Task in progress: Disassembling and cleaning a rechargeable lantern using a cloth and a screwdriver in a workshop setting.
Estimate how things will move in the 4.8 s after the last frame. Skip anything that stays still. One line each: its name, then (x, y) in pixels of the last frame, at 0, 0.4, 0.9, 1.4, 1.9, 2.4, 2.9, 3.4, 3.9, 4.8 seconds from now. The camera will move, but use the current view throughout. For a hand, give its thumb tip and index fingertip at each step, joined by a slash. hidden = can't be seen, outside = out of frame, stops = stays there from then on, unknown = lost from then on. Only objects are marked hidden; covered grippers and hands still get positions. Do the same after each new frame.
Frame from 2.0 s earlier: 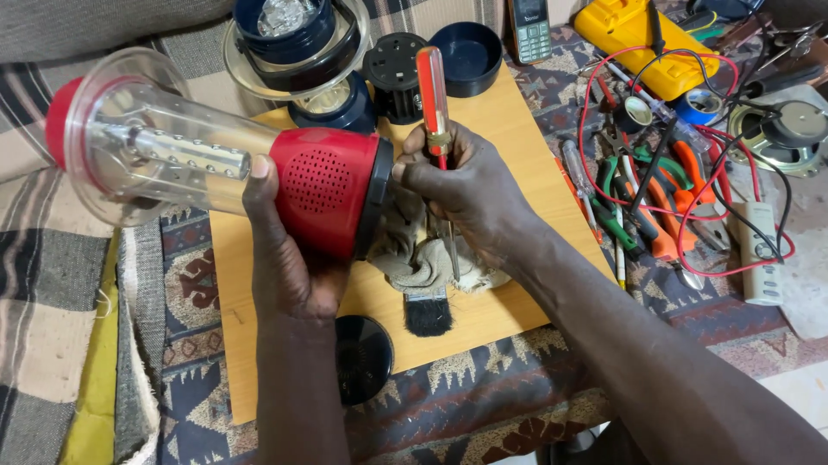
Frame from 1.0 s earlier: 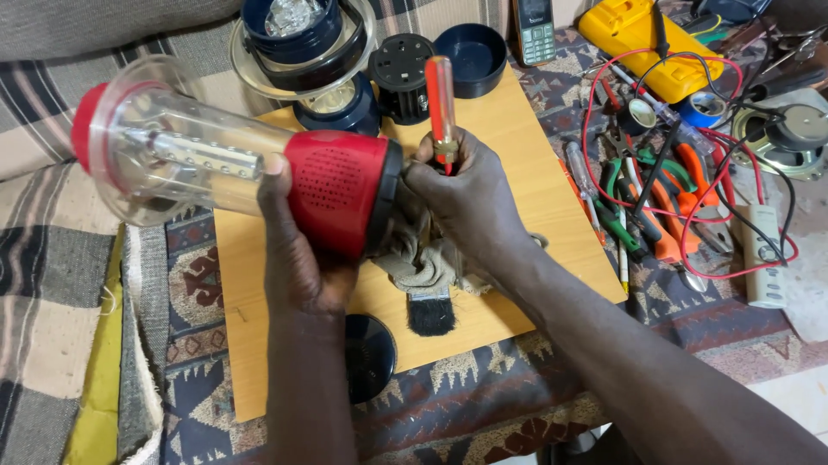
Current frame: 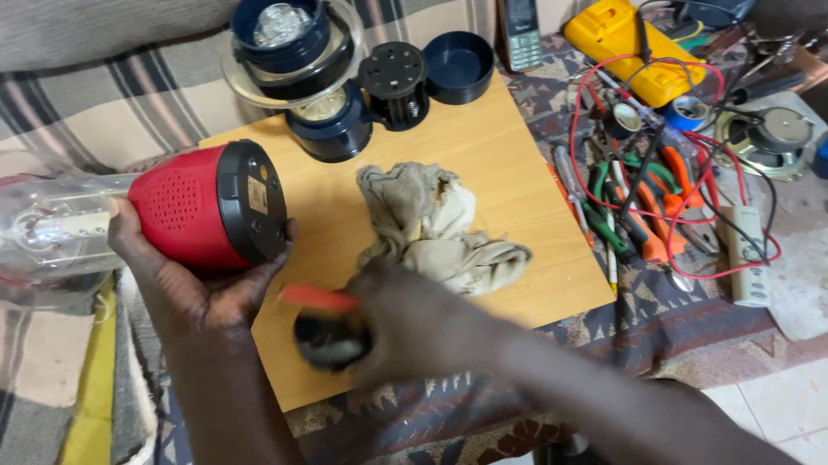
red lantern with clear globe: (116, 217) (150, 203) (195, 196) (226, 179) (234, 168) (242, 165) (227, 160) (230, 161) (230, 156) (218, 174)
red-handled screwdriver: (347, 305) (512, 120) (459, 153) (430, 178) (427, 171) (429, 166) (430, 173) (439, 166) (430, 170) (421, 171)
dark blue round lid: (331, 338) (481, 116) (475, 126) stops
black lantern base plate with wires: (254, 201) (293, 198) (323, 200) (364, 199) (373, 203) (381, 206) (376, 199) (377, 196) (382, 200) (375, 182)
left hand: (112, 199)/(185, 171) (168, 189)/(228, 156) (206, 184)/(267, 153) (256, 177)/(305, 150) (267, 161)/(307, 159) (273, 156)/(313, 154) (268, 158)/(307, 154) (269, 156)/(307, 152) (275, 154)/(309, 150) (231, 154)/(290, 143)
right hand: (354, 378)/(359, 334) (460, 153)/(493, 154) (436, 159)/(466, 144) (390, 180)/(402, 197) (397, 185)/(398, 192) (400, 180)/(405, 195) (393, 180)/(403, 192) (390, 170)/(405, 183) (400, 174)/(410, 185) (337, 209)/(364, 135)

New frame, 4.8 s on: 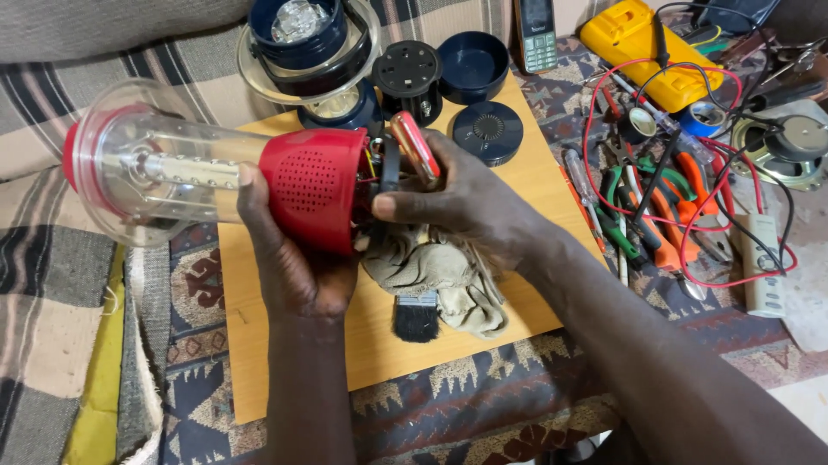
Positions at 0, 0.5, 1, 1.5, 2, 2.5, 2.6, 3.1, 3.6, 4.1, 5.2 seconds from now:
red lantern with clear globe: (226, 174) (176, 194) (162, 192) (141, 209) (137, 213) (153, 203) (153, 202) (148, 198) (150, 191) (158, 196) (178, 189)
red-handled screwdriver: (435, 178) (440, 186) (441, 213) (483, 192) (506, 191) stops
black lantern base plate with wires: (387, 187) (369, 195) (363, 210) (344, 225) (344, 225) (344, 225) (344, 225) (347, 226) (361, 234) (369, 230) (367, 230)
beige cleaning cloth: (432, 267) (432, 267) (432, 267) (432, 267) (414, 249) (439, 229) (437, 225) (451, 256) stops
black-bristled paintbrush: (415, 315) (415, 315) (415, 315) (415, 315) (415, 315) (486, 310) stops
circuit board with white control panel: hidden (309, 191) (301, 196) (278, 203) (269, 205) (281, 206) (279, 205) (274, 202) (276, 200) (280, 204) (297, 199)
left hand: (240, 155)/(299, 144) (184, 172)/(238, 149) (175, 172)/(225, 155) (146, 182)/(201, 167) (138, 197)/(204, 157) (154, 189)/(224, 158) (153, 189)/(222, 157) (137, 195)/(216, 146) (137, 195)/(216, 149) (147, 193)/(215, 151) (164, 191)/(234, 144)
right hand: (346, 214)/(373, 137) (407, 200)/(396, 168) (413, 183)/(406, 188) (439, 189)/(445, 175) (391, 258)/(389, 228) (440, 227)/(440, 211) (426, 213)/(439, 214) (378, 256)/(366, 214) (395, 257)/(398, 232) (421, 217)/(425, 211) (422, 177)/(419, 189)

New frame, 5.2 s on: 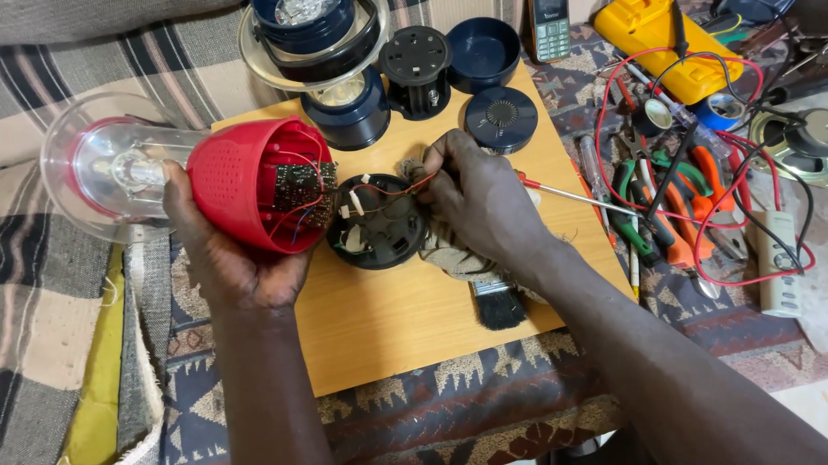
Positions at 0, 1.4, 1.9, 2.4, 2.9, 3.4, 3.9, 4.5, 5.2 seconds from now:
black lantern base plate with wires: (376, 221) (367, 224) (355, 236) (373, 222) (371, 231) stops
right hand: (434, 167)/(431, 179) (403, 206)/(393, 179) (386, 233)/(382, 197) (406, 179)/(398, 185) (423, 199)/(410, 196) (392, 214)/(394, 201) (408, 177)/(418, 183) (430, 155)/(424, 164) (414, 162)/(412, 175)

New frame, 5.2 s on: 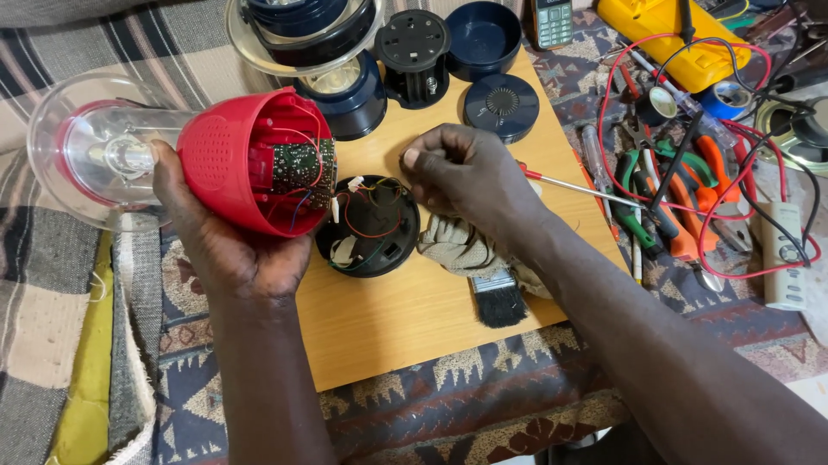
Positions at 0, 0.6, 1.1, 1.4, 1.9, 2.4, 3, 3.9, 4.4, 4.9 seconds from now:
red lantern with clear globe: (175, 159) (169, 159) (181, 150) (180, 148) (180, 152) (181, 143) (192, 151) (202, 148) (213, 147) (167, 165)
circuit board with white control panel: (303, 168) (300, 167) (309, 165) (307, 164) (316, 170) (322, 165) (323, 166) (340, 162) (355, 155) (304, 168)
left hand: (155, 153)/(235, 105) (149, 156)/(234, 103) (162, 150)/(246, 102) (162, 150)/(243, 99) (158, 157)/(258, 100) (156, 149)/(250, 104) (157, 157)/(252, 99) (169, 153)/(267, 98) (154, 154)/(208, 118) (149, 159)/(191, 134)
right hand: (411, 154)/(409, 167) (391, 201)/(376, 193) (378, 185)/(375, 187) (399, 143)/(382, 156) (368, 182)/(370, 161) (382, 199)/(366, 202) (396, 161)/(389, 189) (363, 182)/(368, 176) (383, 177)/(368, 124) (352, 206)/(333, 165)

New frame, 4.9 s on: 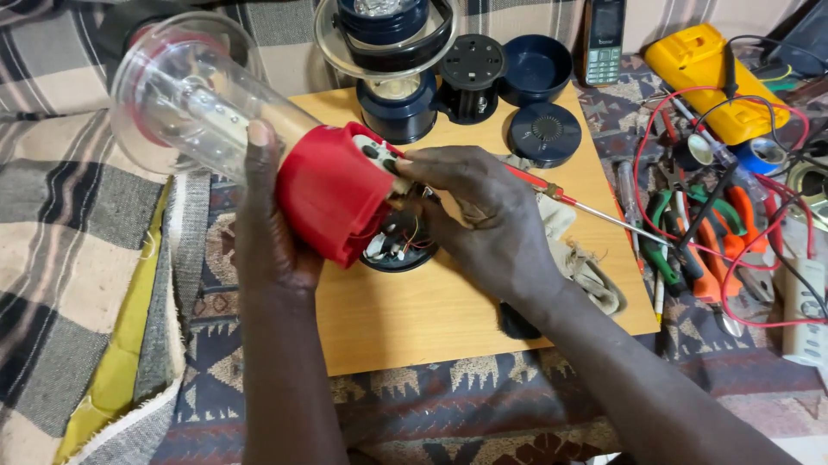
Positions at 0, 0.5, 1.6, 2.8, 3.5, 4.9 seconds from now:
red lantern with clear globe: (259, 145) (264, 141) (257, 141) (253, 137) (257, 139) (287, 136)
circuit board with white control panel: (380, 164) (394, 166) (432, 175) (426, 168) (412, 176) (408, 170)
left hand: (259, 136)/(275, 121) (273, 140)/(277, 116) (280, 134)/(281, 116) (273, 128)/(274, 124) (282, 133)/(273, 121) (313, 128)/(317, 118)
right hand: (415, 205)/(409, 165) (411, 221)/(412, 158) (462, 178)/(446, 171) (450, 172)/(441, 173) (425, 183)/(426, 181) (419, 180)/(410, 177)

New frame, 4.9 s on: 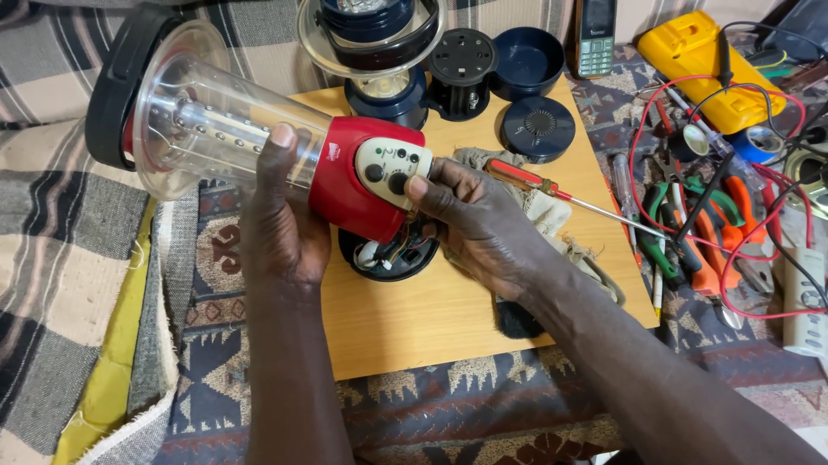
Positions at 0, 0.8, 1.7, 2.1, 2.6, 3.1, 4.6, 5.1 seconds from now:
red lantern with clear globe: (265, 139) (248, 158) (237, 163) (240, 163) (257, 157) (249, 154) (235, 146) (231, 146)
circuit board with white control panel: (392, 171) (407, 173) (466, 130) (490, 111) (469, 106) (402, 168) (399, 187) (391, 192)
left hand: (291, 131)/(298, 119) (238, 139)/(253, 141) (225, 141)/(237, 139) (233, 143)/(242, 137) (256, 136)/(262, 120) (244, 137)/(252, 127) (239, 134)/(253, 121) (236, 133)/(252, 121)
right hand: (403, 181)/(395, 178) (433, 175)/(421, 180) (489, 132)/(452, 123) (520, 117)/(480, 121) (499, 131)/(459, 124) (419, 179)/(405, 161) (414, 193)/(402, 179) (406, 197)/(387, 190)

